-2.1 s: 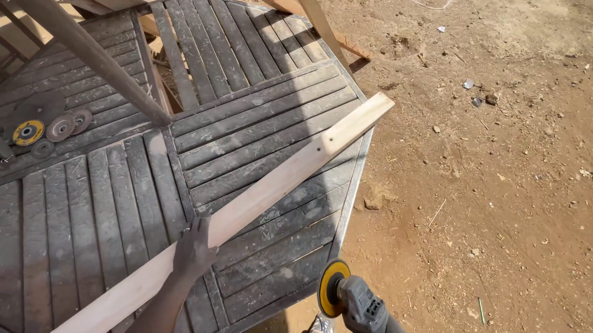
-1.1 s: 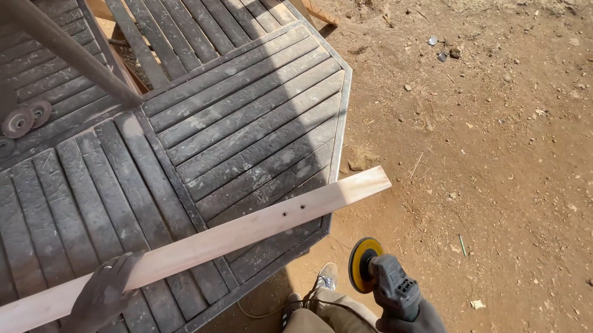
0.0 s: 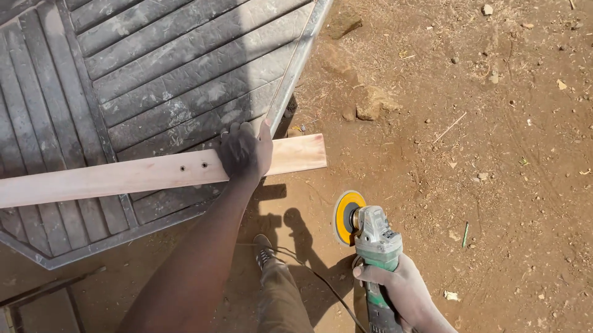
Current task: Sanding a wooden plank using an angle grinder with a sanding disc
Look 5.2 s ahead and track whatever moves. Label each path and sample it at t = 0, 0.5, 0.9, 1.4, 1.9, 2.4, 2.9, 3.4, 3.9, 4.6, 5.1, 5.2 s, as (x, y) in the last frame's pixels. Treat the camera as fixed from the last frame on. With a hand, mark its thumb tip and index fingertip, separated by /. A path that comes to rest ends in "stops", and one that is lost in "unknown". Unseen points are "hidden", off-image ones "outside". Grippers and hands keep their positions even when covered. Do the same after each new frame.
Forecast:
pale wooden plank: (148, 174) (152, 169) (154, 168) (158, 170) (159, 170) (163, 171) (161, 175) (162, 174) (156, 163) (157, 159) (164, 153) (162, 148)
green angle grinder with yellow sanding disc: (377, 248) (369, 176) (377, 198) (367, 168) (382, 204) (382, 220) (375, 223) (340, 214) (343, 194) (346, 198) (353, 246) (354, 246)
left hand: (265, 122)/(252, 135) (270, 129)/(246, 119) (267, 136)/(246, 117) (266, 136)/(248, 118) (267, 134)/(250, 124) (276, 131)/(255, 118) (292, 182)/(297, 130) (291, 176)/(294, 137) (287, 164)/(291, 129) (283, 164)/(290, 133) (292, 145)/(300, 122) (297, 145)/(294, 114)
right hand: (357, 273)/(364, 264) (357, 197)/(367, 191) (370, 229)/(375, 216) (357, 195)/(370, 186) (371, 230)/(376, 222) (376, 248)/(377, 237) (358, 242)/(361, 230) (326, 226)/(332, 223) (320, 209)/(330, 203) (327, 214)/(344, 212) (337, 265)/(347, 255) (337, 264)/(343, 253)

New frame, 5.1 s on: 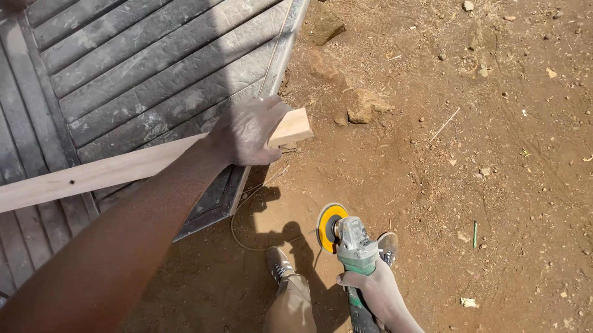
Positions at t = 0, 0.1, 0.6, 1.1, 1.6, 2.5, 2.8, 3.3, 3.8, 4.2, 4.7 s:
pale wooden plank: (130, 166) (129, 162) (130, 164) (132, 155) (121, 144) (116, 139) (115, 139) (115, 138) (125, 137) (126, 143) (130, 134)
green angle grinder with yellow sanding disc: (357, 257) (358, 258) (340, 193) (340, 200) (340, 193) (329, 173) (335, 200) (328, 189) (343, 225) (333, 182) (319, 189)
left hand: (279, 148)/(284, 122) (285, 149)/(278, 114) (279, 151)/(280, 111) (280, 146)/(277, 113) (284, 142)/(277, 107) (284, 143)/(279, 108) (281, 143)/(278, 109) (278, 142)/(281, 107) (291, 135)/(294, 86) (282, 142)/(286, 96) (276, 138)/(282, 96)
right hand: (341, 280)/(351, 268) (341, 280)/(346, 266) (316, 210)/(328, 203) (322, 215)/(330, 212) (324, 206)/(332, 202) (309, 189)/(318, 184) (316, 217)/(326, 212) (312, 205)/(322, 202) (320, 238)/(324, 223) (306, 197)/(319, 192) (299, 192)/(309, 191)

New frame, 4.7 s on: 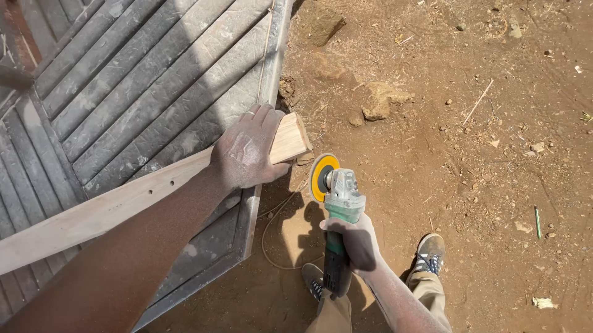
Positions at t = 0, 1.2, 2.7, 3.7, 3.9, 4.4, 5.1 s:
pale wooden plank: (128, 200) (152, 182) (164, 181) (168, 191) (171, 184) (170, 183) (166, 186)
green angle grinder with yellow sanding disc: (343, 209) (325, 209) (326, 207) (372, 233) (368, 213) (371, 225) (376, 234)
left hand: (284, 169)/(281, 122) (277, 131)/(288, 118) (279, 132)/(290, 119) (294, 153)/(287, 169) stops
right hand: (321, 217)/(332, 212) (309, 225)/(311, 217) (314, 227)/(311, 215) (368, 264)/(363, 249) (359, 240)/(353, 231) (370, 256)/(358, 238) (376, 266)/(363, 251)

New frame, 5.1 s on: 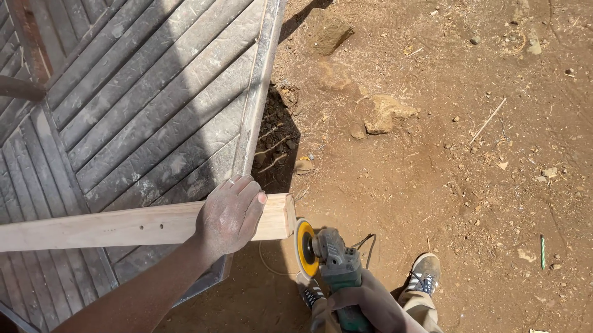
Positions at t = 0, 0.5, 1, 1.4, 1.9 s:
green angle grinder with yellow sanding disc: (341, 270) (344, 275) (332, 268) (330, 264) (352, 272)
left hand: (260, 195)/(253, 209) (260, 196)/(254, 207) (259, 196)/(258, 205) (259, 198)/(258, 203) (285, 241)/(295, 203)
right hand: (335, 305)/(328, 285) (338, 309)/(321, 278) (322, 304)/(311, 276) (316, 295)/(308, 282) (339, 298)/(342, 286)

